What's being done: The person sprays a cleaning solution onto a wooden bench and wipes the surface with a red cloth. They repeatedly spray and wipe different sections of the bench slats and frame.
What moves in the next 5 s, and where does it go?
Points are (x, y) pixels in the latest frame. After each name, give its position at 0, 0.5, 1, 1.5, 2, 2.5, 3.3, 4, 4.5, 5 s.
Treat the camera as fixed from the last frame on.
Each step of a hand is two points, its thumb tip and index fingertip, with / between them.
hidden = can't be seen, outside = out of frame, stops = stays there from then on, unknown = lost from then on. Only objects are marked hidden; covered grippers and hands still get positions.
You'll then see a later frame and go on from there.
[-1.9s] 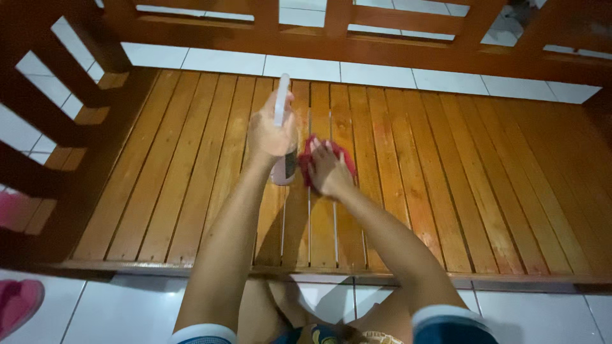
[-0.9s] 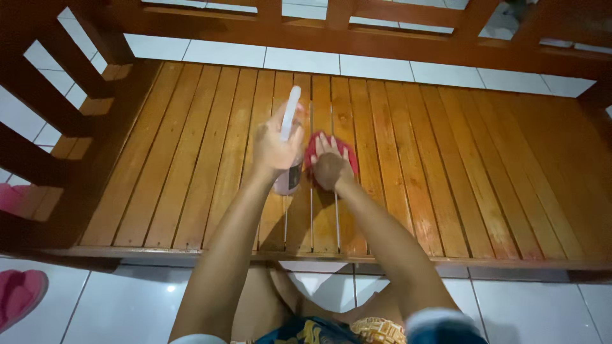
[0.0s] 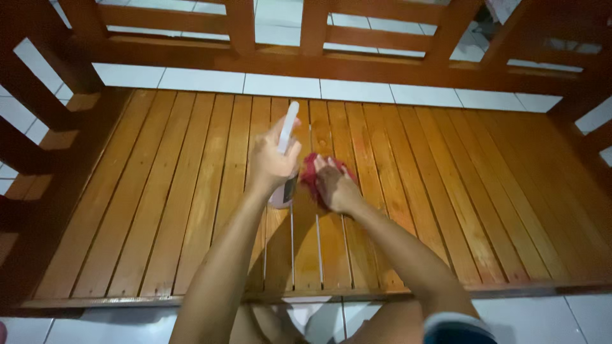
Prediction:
translucent spray bottle: (284, 172) (282, 172) (291, 166) (254, 184) (195, 214) (203, 183) (210, 160) (214, 154) stops
red cloth: (328, 178) (336, 183) (340, 149) (345, 151) (312, 175) (282, 179) (277, 130) (275, 116) (276, 162) (275, 113)
left hand: (294, 145)/(297, 124) (292, 140)/(294, 124) (317, 129)/(316, 118) (284, 137)/(281, 144) (229, 168)/(219, 179) (222, 134)/(220, 129) (214, 128)/(213, 112) (219, 121)/(219, 107) (222, 127)/(220, 114) (222, 123)/(223, 111)
right hand: (319, 180)/(318, 157) (327, 193)/(331, 169) (326, 147)/(334, 130) (336, 152)/(337, 138) (304, 176)/(301, 168) (264, 185)/(264, 161) (261, 133)/(265, 114) (265, 117)/(266, 102) (262, 170)/(250, 154) (267, 112)/(266, 97)

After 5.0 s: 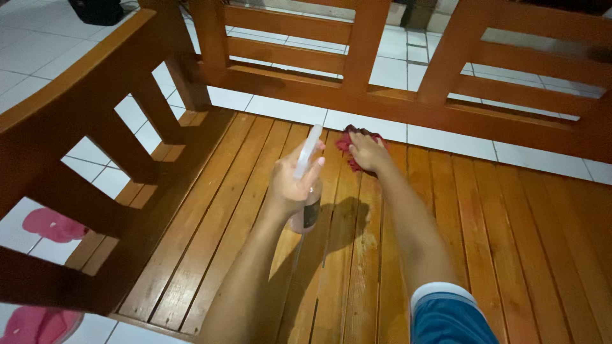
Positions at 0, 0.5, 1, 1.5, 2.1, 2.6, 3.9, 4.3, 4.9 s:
translucent spray bottle: (306, 193) (307, 189) (310, 187) (310, 189) (311, 183) (309, 192) (236, 340) outside (291, 282)
red cloth: (359, 147) (357, 191) (367, 152) (354, 211) (358, 164) (350, 230) (345, 206) (352, 210) (333, 279)
left hand: (318, 163)/(318, 149) (319, 159)/(319, 142) (328, 155)/(329, 128) (323, 155)/(325, 135) (323, 152)/(326, 133) (320, 160)/(320, 143) (295, 308)/(285, 300) (289, 325)/(272, 316) (317, 237)/(319, 216)
right hand: (350, 146)/(351, 130) (344, 200)/(336, 177) (354, 151)/(361, 133) (342, 220)/(335, 198) (344, 162)/(348, 143) (341, 244)/(330, 217) (338, 211)/(337, 188) (341, 217)/(341, 193) (330, 298)/(312, 269)

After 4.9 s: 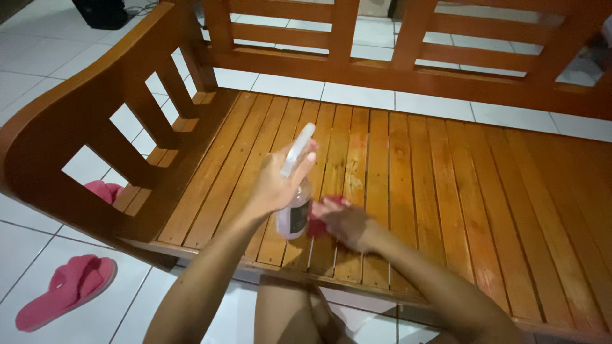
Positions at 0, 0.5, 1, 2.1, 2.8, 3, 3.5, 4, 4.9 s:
translucent spray bottle: (295, 195) (292, 182) (293, 178) (324, 164) (343, 157) (351, 156) (349, 153) (366, 159) (397, 166)
red cloth: (331, 216) (337, 179) (330, 225) (365, 172) (376, 232) (375, 242) (388, 153) (393, 232) (421, 228)
left hand: (313, 156)/(315, 147) (305, 145)/(305, 133) (305, 140)/(302, 130) (338, 135)/(334, 123) (358, 121)/(352, 111) (367, 120)/(360, 108) (365, 116)/(359, 104) (386, 124)/(380, 110) (421, 131)/(417, 118)
right hand: (329, 231)/(313, 208) (324, 190)/(324, 168) (333, 234)/(324, 222) (368, 177)/(356, 160) (369, 250)/(359, 222) (380, 258)/(361, 240) (382, 160)/(381, 141) (401, 253)/(385, 228) (421, 248)/(410, 221)

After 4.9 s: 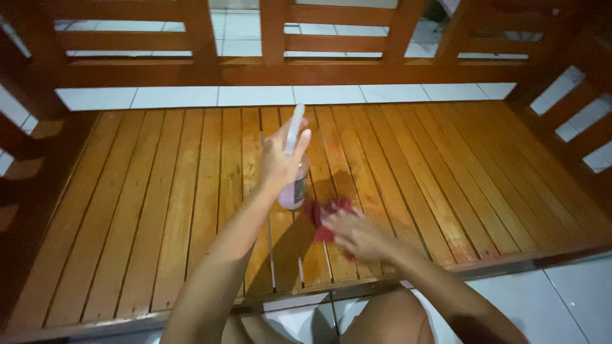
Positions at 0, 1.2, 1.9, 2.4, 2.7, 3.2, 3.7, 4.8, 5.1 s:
translucent spray bottle: (294, 171) (321, 173) (327, 172) (330, 172) (332, 170) (300, 169) (256, 159) (180, 186) (159, 211)
red cloth: (334, 222) (351, 221) (357, 181) (364, 248) (369, 194) (364, 189) (320, 172) (261, 161) (259, 137)
left hand: (308, 132)/(302, 118) (339, 141)/(335, 123) (348, 139)/(343, 115) (354, 138)/(348, 118) (357, 137)/(351, 117) (319, 131)/(321, 127) (264, 115)/(263, 109) (206, 123)/(198, 125) (193, 155)/(181, 170)
right hand: (338, 241)/(323, 217) (354, 240)/(340, 218) (351, 188)/(346, 166) (367, 266)/(349, 242) (370, 199)/(356, 181) (362, 197)/(356, 181) (314, 180)/(302, 162) (251, 166)/(242, 150) (245, 139)/(241, 124)

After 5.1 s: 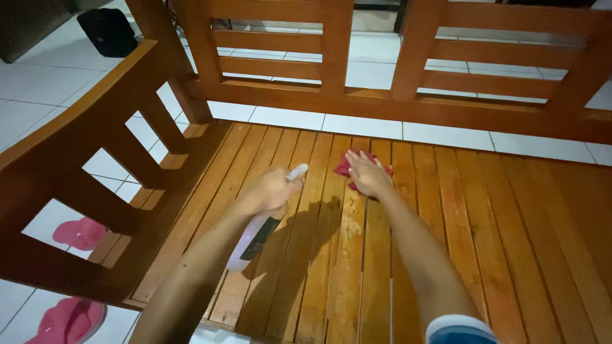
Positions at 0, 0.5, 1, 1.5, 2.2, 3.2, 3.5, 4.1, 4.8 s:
translucent spray bottle: (263, 224) (238, 258) (218, 291) (254, 230) (272, 182) (283, 186) (279, 187) (260, 197) (254, 214)
red cloth: (361, 169) (366, 170) (335, 213) (299, 265) (335, 144) (314, 254) (335, 190) (326, 176) (315, 228)
left hand: (301, 180)/(287, 191) (286, 225)/(275, 223) (265, 253)/(262, 252) (275, 188)/(276, 177) (288, 150)/(290, 141) (298, 147)/(299, 132) (295, 155)/(297, 142) (275, 167)/(280, 150) (263, 176)/(267, 167)
right hand: (348, 169)/(347, 154) (351, 171)/(354, 153) (317, 221)/(313, 206) (294, 275)/(282, 252) (325, 156)/(327, 139) (304, 261)/(303, 235) (319, 194)/(319, 173) (307, 181)/(304, 157) (295, 242)/(306, 212)

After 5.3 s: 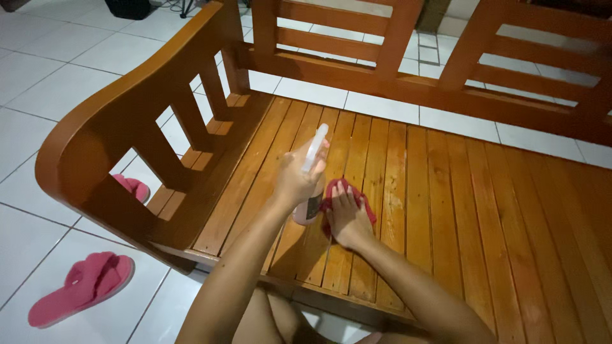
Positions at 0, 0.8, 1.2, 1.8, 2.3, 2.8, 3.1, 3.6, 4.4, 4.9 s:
translucent spray bottle: (310, 186) (308, 171) (306, 167) (308, 167) (306, 167) (310, 167) (311, 165) (272, 222) (239, 278) (277, 216)
red cloth: (348, 204) (341, 188) (344, 154) (338, 156) (343, 134) (340, 160) (347, 130) (353, 143) (342, 225) (329, 211)
left hand: (322, 156)/(326, 143) (315, 143)/(320, 129) (316, 140)/(316, 122) (319, 138)/(323, 124) (318, 142)/(317, 121) (320, 137)/(325, 126) (323, 139)/(323, 118) (318, 190)/(309, 194) (290, 254)/(284, 244) (305, 175)/(300, 163)
right hand: (328, 208)/(337, 186) (327, 192)/(324, 174) (328, 154)/(334, 136) (327, 160)/(319, 144) (327, 140)/(323, 127) (320, 168)/(312, 151) (338, 131)/(337, 116) (341, 146)/(344, 128) (329, 238)/(323, 212) (318, 219)/(316, 196)

